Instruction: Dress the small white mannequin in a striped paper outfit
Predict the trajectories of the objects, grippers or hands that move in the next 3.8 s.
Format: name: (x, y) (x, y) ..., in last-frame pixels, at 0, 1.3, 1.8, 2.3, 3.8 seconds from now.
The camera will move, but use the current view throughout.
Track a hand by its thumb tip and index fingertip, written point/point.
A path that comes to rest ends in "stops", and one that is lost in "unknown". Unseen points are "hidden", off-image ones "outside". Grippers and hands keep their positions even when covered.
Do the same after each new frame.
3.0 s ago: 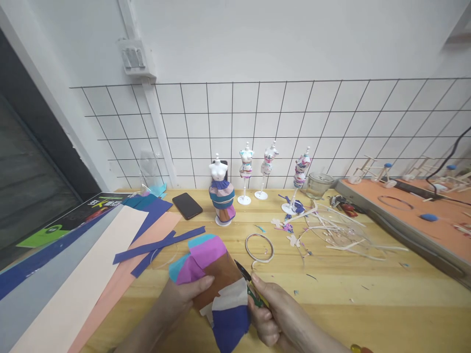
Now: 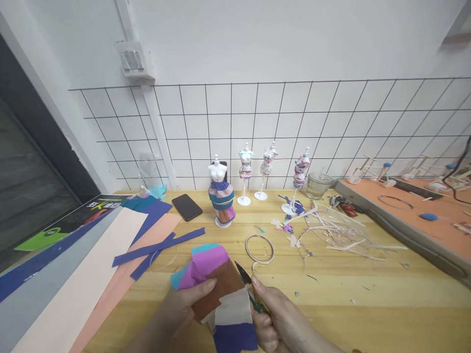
yellow-handled thread snips: (250, 286) (250, 288) (251, 288) (249, 290) (261, 290)
left hand: (218, 278)/(225, 266) (216, 279)/(224, 263) (217, 282)/(226, 264) (207, 265)/(217, 258) (199, 280)/(226, 264)
right hand: (251, 274)/(257, 313) (249, 276)/(255, 315) (247, 276)/(254, 316) (246, 277)/(252, 319) (240, 302)/(256, 312)

